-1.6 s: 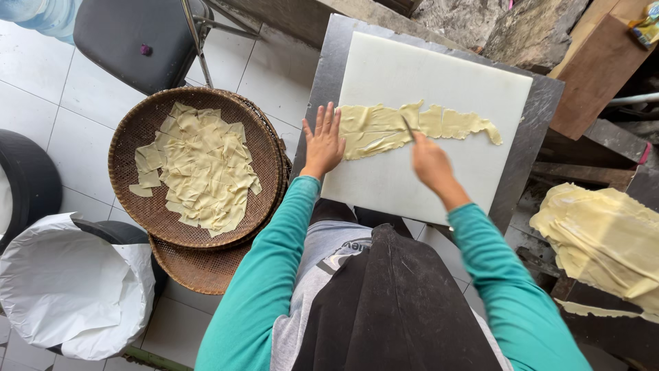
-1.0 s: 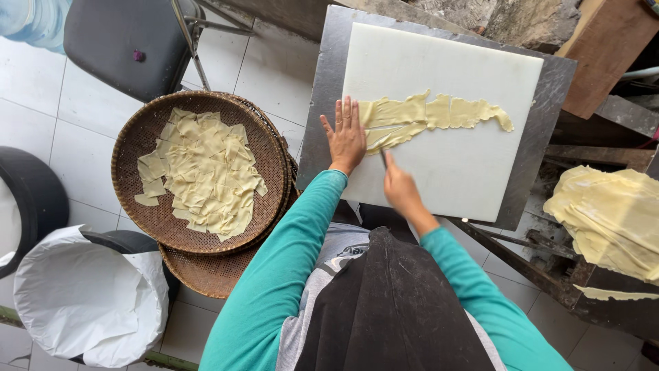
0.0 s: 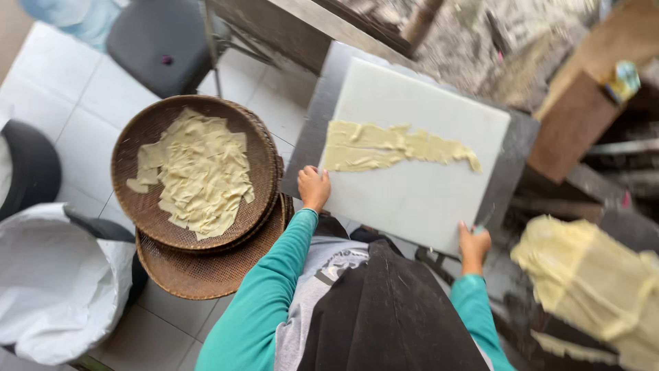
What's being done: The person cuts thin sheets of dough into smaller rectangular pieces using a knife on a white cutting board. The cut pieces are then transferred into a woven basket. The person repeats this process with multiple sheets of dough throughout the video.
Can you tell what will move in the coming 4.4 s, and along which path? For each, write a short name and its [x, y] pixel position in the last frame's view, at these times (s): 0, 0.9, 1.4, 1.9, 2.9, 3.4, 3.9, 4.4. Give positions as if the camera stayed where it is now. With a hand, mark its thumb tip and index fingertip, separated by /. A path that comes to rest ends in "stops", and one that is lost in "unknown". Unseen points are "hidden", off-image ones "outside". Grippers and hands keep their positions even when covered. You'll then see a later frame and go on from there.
small knife with teal handle: [480, 226] [301, 171] [259, 170] [476, 233] outside outside outside hidden
white cutting board: [412, 157] [215, 215] [202, 231] [381, 175] [422, 161] stops
narrow tapered dough sheet: [399, 145] [208, 197] [168, 195] hidden hidden hidden hidden hidden
small square dough piece: hidden hidden [181, 279] [302, 168] hidden hidden hidden hidden
thin dough strip: [571, 349] [571, 349] [571, 349] [571, 349] [571, 349] [571, 349] [585, 277] [402, 191]
left hand: [327, 170]/[316, 169] [193, 260]/[203, 257] [187, 290]/[195, 286] [288, 181]/[283, 175] [285, 137]/[275, 133] [460, 140]/[470, 118] [608, 302]/[637, 275] [396, 212]/[400, 219]
right hand: [463, 219]/[474, 227] [314, 165]/[317, 162] [281, 165]/[288, 165] [462, 220]/[468, 219] [658, 317]/outside [644, 335]/outside [647, 294]/[656, 287] [434, 184]/[427, 180]

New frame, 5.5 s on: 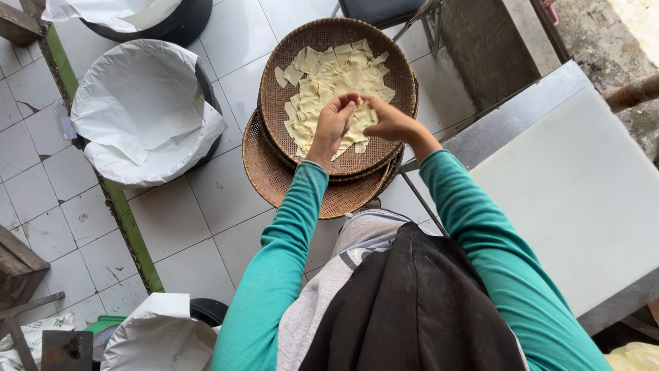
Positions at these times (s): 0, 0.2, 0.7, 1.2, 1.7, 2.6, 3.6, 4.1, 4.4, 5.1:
thin dough strip: [355, 106] [345, 118] [348, 101] [346, 118] [371, 118] hidden hidden hidden hidden hidden
left hand: [352, 104]/[356, 97] [341, 85]/[344, 75] [333, 83]/[339, 70] [325, 87]/[325, 74] [378, 134]/[378, 128] [369, 156]/[362, 134] outside outside outside outside
right hand: [363, 132]/[360, 99] [349, 138]/[347, 127] [357, 104]/[362, 82] [356, 123]/[349, 125] [377, 93]/[368, 98] [433, 128]/[441, 127] outside outside outside outside

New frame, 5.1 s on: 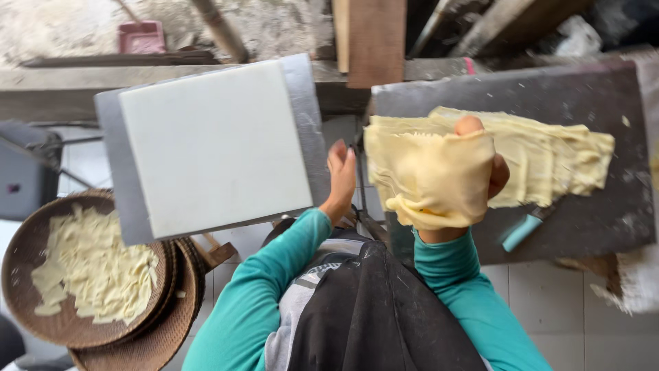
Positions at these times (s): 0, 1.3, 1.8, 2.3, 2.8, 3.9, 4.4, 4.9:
small knife with teal handle: [531, 223] hidden hidden hidden hidden hidden [552, 205] [565, 240]
long wide dough sheet: [438, 175] [222, 198] [248, 173] [257, 206] [256, 226] [238, 201] [218, 168] [230, 176]
left hand: [361, 153]/[357, 145] [84, 217]/[83, 202] [133, 207]/[128, 200] [162, 263]/[157, 256] [192, 250]/[176, 235] [127, 197]/[120, 196] [200, 198]/[181, 181] [273, 152]/[270, 142]
right hand: [463, 160]/[459, 154] [328, 133]/[327, 131] [264, 213]/[261, 194] [202, 226]/[186, 219] [214, 236]/[197, 231] [229, 174]/[231, 165] [497, 211]/[524, 216] [552, 249]/[571, 257]

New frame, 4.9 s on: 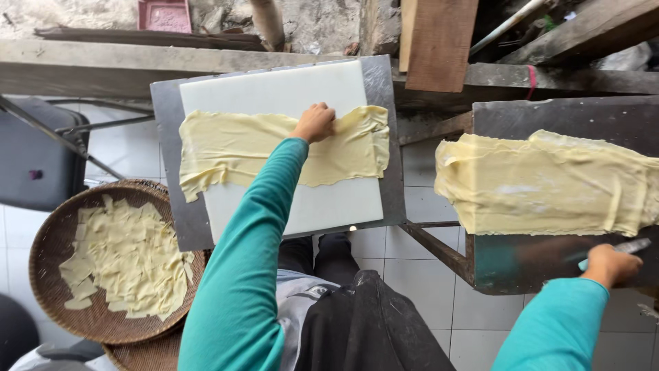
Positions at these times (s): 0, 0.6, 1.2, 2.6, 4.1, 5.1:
small knife with teal handle: [621, 249] [308, 140] [302, 189] [553, 213] [260, 130] [370, 142]
long wide dough sheet: [283, 147] [224, 104] stops
short rectangular dough sheet: hidden hidden hidden [474, 130] [464, 120] [464, 120]
left hand: [334, 128]/[332, 117] [281, 64]/[281, 54] [305, 106]/[301, 95] [445, 152]/[455, 123] [254, 160]/[244, 119] [254, 159]/[255, 110]
right hand: [614, 256]/[633, 266] [310, 152]/[315, 132] [292, 194]/[304, 180] [532, 188]/[543, 191] [281, 132]/[273, 131] [371, 146]/[366, 138]

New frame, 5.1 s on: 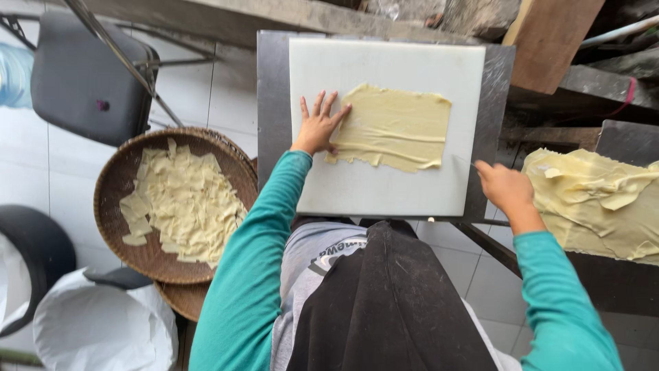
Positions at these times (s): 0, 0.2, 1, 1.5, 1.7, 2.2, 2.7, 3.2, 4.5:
small knife with teal handle: [472, 165] [420, 118] [420, 80] [428, 220] [453, 194] [405, 191] [397, 199] [389, 206] outside
white cutting board: [383, 129] [383, 129] [383, 129] [383, 129] [359, 144] [273, 237] [167, 287] [237, 208] [381, 173]
long wide dough sheet: [391, 128] [391, 128] [391, 128] [391, 128] [365, 154] [269, 221] [148, 254] hidden hidden
short rectangular dough sheet: [602, 185] [602, 185] [602, 185] [602, 185] [602, 185] [602, 185] [602, 185] [602, 185] [622, 247]
left hand: [336, 155]/[349, 104] [366, 121]/[362, 86] [403, 109]/[403, 82] [343, 130]/[323, 110] [288, 178]/[264, 171] [207, 267]/[217, 267] [175, 325]/[180, 326] [192, 253]/[190, 244] [524, 185]/[532, 193]
right hand: [473, 170]/[467, 158] [428, 137]/[431, 116] [420, 95]/[426, 76] [421, 215]/[437, 204] [441, 199]/[452, 196] [388, 208]/[388, 200] [184, 190]/[193, 188] [372, 206]/[382, 211] outside

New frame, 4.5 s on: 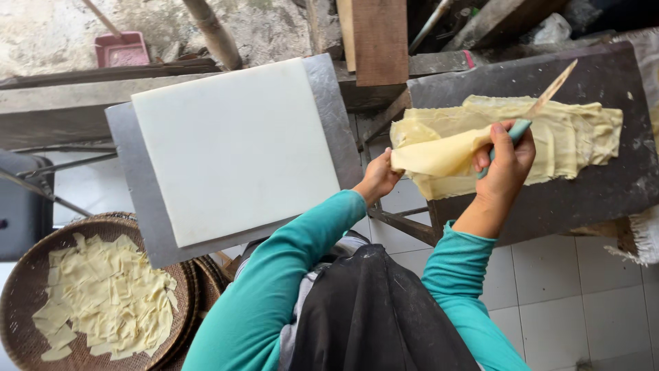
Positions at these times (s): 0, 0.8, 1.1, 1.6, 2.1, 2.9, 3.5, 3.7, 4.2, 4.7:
small knife with teal handle: [527, 118] [310, 168] [239, 180] [291, 177] [335, 185] [303, 150] [416, 214] [493, 209] [368, 211] [167, 226]
white cutting board: [237, 149] [237, 149] [237, 149] [237, 149] [237, 149] [237, 149] [237, 149] [258, 167] [245, 227] outside
short rectangular dough sheet: [443, 155] [274, 182] [290, 169] [290, 169] [290, 169] [290, 169] [290, 169] [281, 174] [285, 199] [129, 332]
left hand: [387, 148]/[396, 151] [228, 220]/[197, 209] [244, 210]/[229, 171] [242, 213]/[231, 167] [239, 200]/[228, 161] [280, 167]/[269, 145] [258, 167]/[238, 153] [206, 212]/[177, 217] [202, 259]/[205, 268] outside
right hand: [497, 127]/[500, 133] [304, 173]/[308, 165] [256, 180]/[248, 179] [300, 181]/[296, 178] [337, 184]/[333, 174] [311, 167]/[308, 151] [412, 218]/[427, 207] [472, 204]/[478, 203] [356, 217]/[367, 224] [173, 246]/[185, 236]

